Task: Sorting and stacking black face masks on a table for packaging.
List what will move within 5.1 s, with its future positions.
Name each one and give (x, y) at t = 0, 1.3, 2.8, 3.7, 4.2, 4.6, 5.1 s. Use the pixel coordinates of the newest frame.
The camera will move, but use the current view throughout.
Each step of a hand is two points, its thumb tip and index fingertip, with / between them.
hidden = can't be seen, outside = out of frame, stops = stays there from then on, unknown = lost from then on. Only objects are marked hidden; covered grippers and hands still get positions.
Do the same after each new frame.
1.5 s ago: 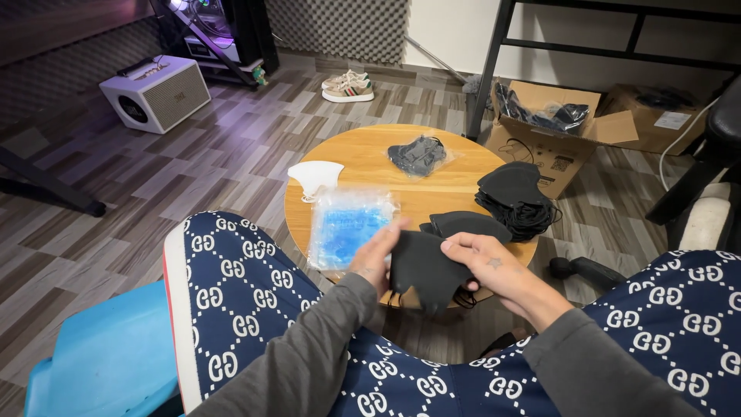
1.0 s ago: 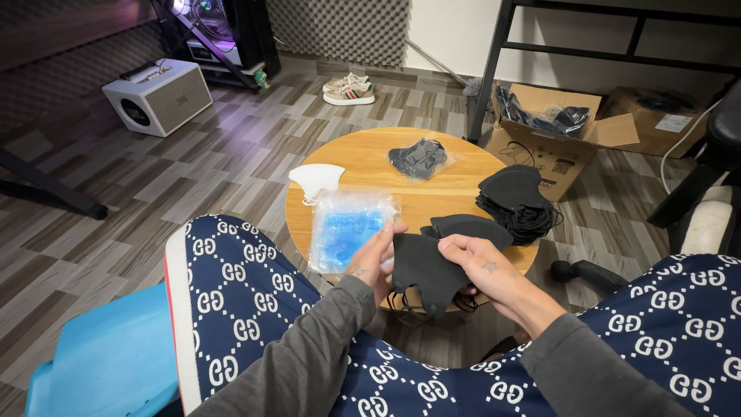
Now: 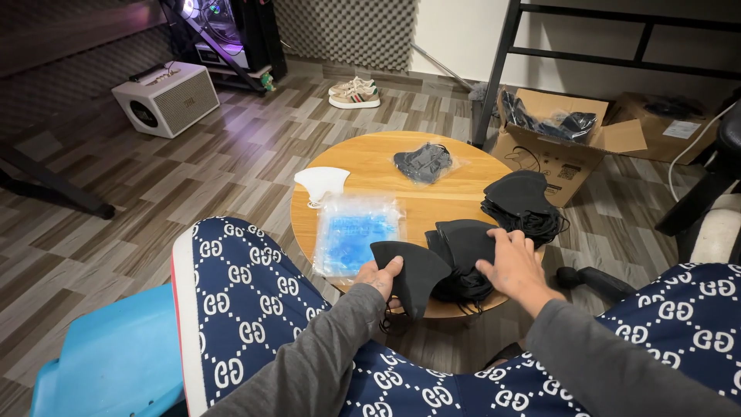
stack of black face masks: (412, 272) (413, 274) (421, 270) (433, 276) (432, 274) (418, 268) (413, 267)
black face mask: (467, 242) (478, 248) (436, 269) hidden hidden hidden hidden
left hand: (404, 256)/(391, 264) (405, 256)/(388, 265) (419, 229)/(405, 254) (395, 228)/(406, 231) (431, 250)/(424, 262) (413, 257)/(400, 262) (405, 254)/(395, 260)
right hand: (480, 264)/(492, 235) (507, 230)/(508, 224) (445, 251)/(449, 243) (447, 247)/(433, 258) (454, 246)/(440, 252) (461, 235)/(460, 231) (480, 261)/(494, 228)

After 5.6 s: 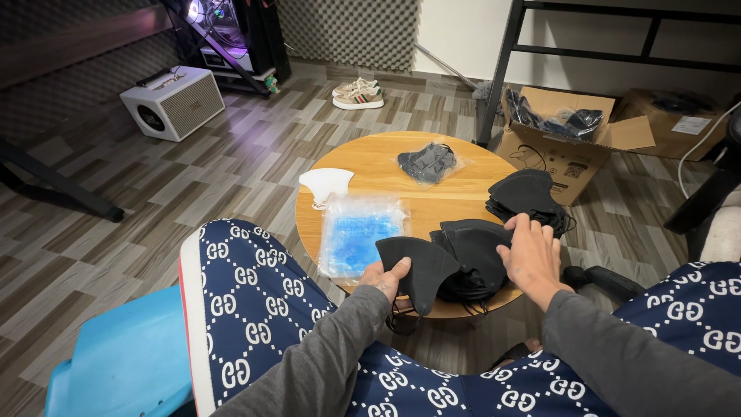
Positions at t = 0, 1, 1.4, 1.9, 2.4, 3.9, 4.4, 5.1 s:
stack of black face masks: (419, 269) (418, 266) (430, 269) (441, 269) (438, 275) (421, 280) (420, 269) (420, 272)
black face mask: (477, 244) (450, 277) (443, 277) hidden hidden hidden hidden hidden
black face mask: hidden hidden hidden (483, 232) (483, 232) (475, 244) (500, 246) (432, 275)
left hand: (416, 257)/(405, 263) (419, 255)/(420, 255) (426, 244)/(419, 263) (401, 225)/(409, 224) (402, 233)/(410, 232) (406, 261)/(399, 267) (409, 250)/(404, 259) (423, 251)/(422, 255)
right hand: (501, 250)/(511, 231) (448, 249)/(449, 244) (452, 248)/(457, 242) (464, 241)/(448, 248) (455, 246)/(439, 258) (494, 252)/(507, 226) (528, 223)/(524, 217) (448, 255)/(451, 249)

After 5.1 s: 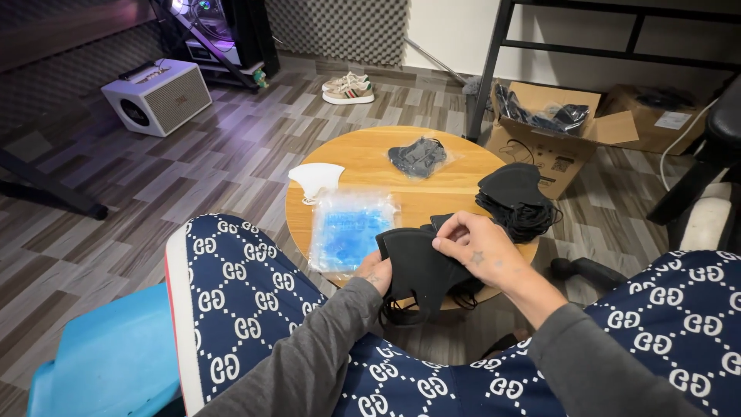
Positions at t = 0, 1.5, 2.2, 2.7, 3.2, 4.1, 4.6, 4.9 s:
black face mask: hidden (461, 230) (461, 230) (461, 230) (461, 230) (482, 232) (443, 265) (422, 267)
left hand: (412, 243)/(411, 248) (403, 228)/(413, 231) (395, 250)/(380, 260) (393, 251)/(380, 260) (392, 255)/(379, 264) (383, 253)/(374, 262) (407, 245)/(397, 256) (408, 251)/(407, 258)
right hand: (436, 246)/(439, 240) (441, 228)/(430, 235) (474, 256)/(482, 230) (476, 245)/(489, 219) (479, 241)/(492, 217) (507, 216)/(504, 211) (460, 249)/(444, 256) (437, 255)/(438, 250)

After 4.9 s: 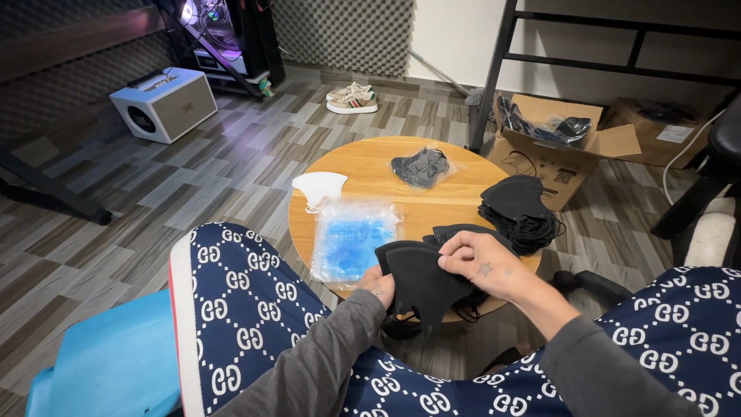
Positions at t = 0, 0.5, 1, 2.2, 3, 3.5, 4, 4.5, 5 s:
stack of black face masks: (411, 276) (426, 277) (436, 277) (414, 277) (414, 280) (414, 279) (408, 272) (405, 270) (425, 278)
black face mask: (465, 229) (465, 229) (465, 229) (465, 229) (465, 229) (476, 250) (492, 273) (440, 283) (437, 281)
left hand: (411, 261)/(410, 267) (406, 232)/(393, 254) (394, 232)/(402, 228) (402, 261)/(394, 271) (401, 265)/(399, 273) (402, 264)/(400, 273) (400, 257)/(397, 266) (416, 254)/(418, 265) (420, 241)/(408, 257)
right hand: (441, 266)/(441, 260) (445, 254)/(448, 250) (454, 248)/(442, 257) (472, 267)/(478, 239) (477, 252)/(488, 227) (488, 239)/(492, 233) (483, 242)/(473, 246) (435, 255)/(439, 249) (435, 249)/(441, 241)

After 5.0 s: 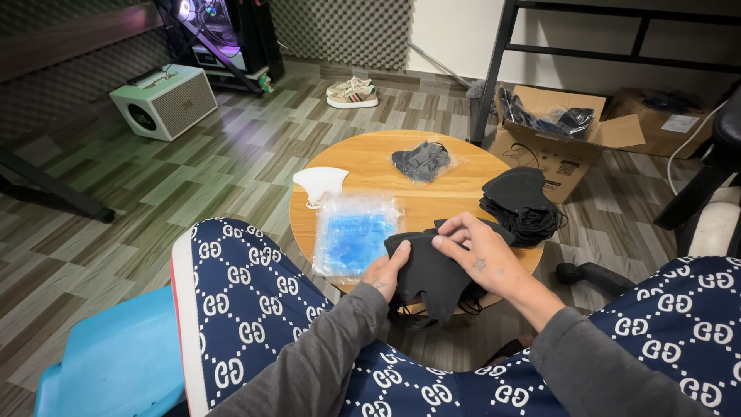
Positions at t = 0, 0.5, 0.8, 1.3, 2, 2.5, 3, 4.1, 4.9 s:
stack of black face masks: (426, 272) (431, 269) (431, 270) (426, 275) (414, 273) (415, 273) (411, 264) (426, 274) (433, 269)
black face mask: hidden (469, 229) (469, 229) (469, 229) (469, 229) (465, 241) (494, 241) (430, 276) hidden
left hand: (421, 235)/(409, 251) (391, 230)/(397, 223) (397, 224)/(414, 228) (421, 254)/(419, 267) (398, 254)/(389, 264) (398, 257)/(391, 266) (398, 245)/(388, 254) (410, 205)/(414, 238) (399, 229)/(408, 225)
right hand: (436, 243)/(442, 235) (446, 237)/(437, 256) (443, 239)/(433, 258) (432, 235)/(432, 257) (478, 248)/(487, 223) (480, 250)/(496, 223) (524, 215)/(520, 212) (451, 255)/(455, 253) (444, 241)/(430, 257)

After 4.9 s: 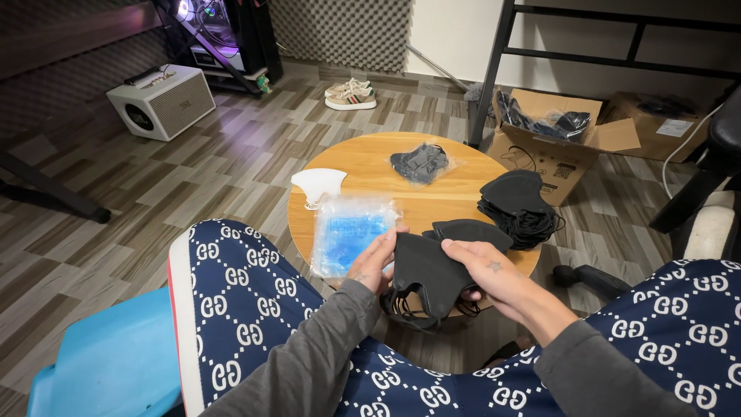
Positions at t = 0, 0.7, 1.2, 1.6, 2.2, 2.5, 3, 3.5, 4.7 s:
stack of black face masks: (431, 271) (412, 272) (410, 272) (410, 274) (411, 274) (412, 264) (420, 275) (432, 273) (430, 278)
black face mask: (471, 231) (471, 231) (471, 231) (471, 231) (467, 239) (487, 234) (441, 275) (446, 274) hidden
left hand: (397, 231)/(406, 227) (392, 259)/(384, 269) (400, 258)/(392, 270) (402, 260)/(396, 271) (402, 260)/(396, 273) (400, 252)/(392, 263) (426, 266)/(422, 267) (435, 242)/(422, 258) (425, 260)/(416, 272)
right hand: (442, 243)/(428, 259) (453, 237)/(454, 231) (473, 260)/(482, 227) (476, 250)/(491, 221) (481, 244)/(497, 225) (507, 221)/(505, 212) (447, 258)/(448, 252) (449, 248)/(449, 238) (452, 248)/(444, 254)

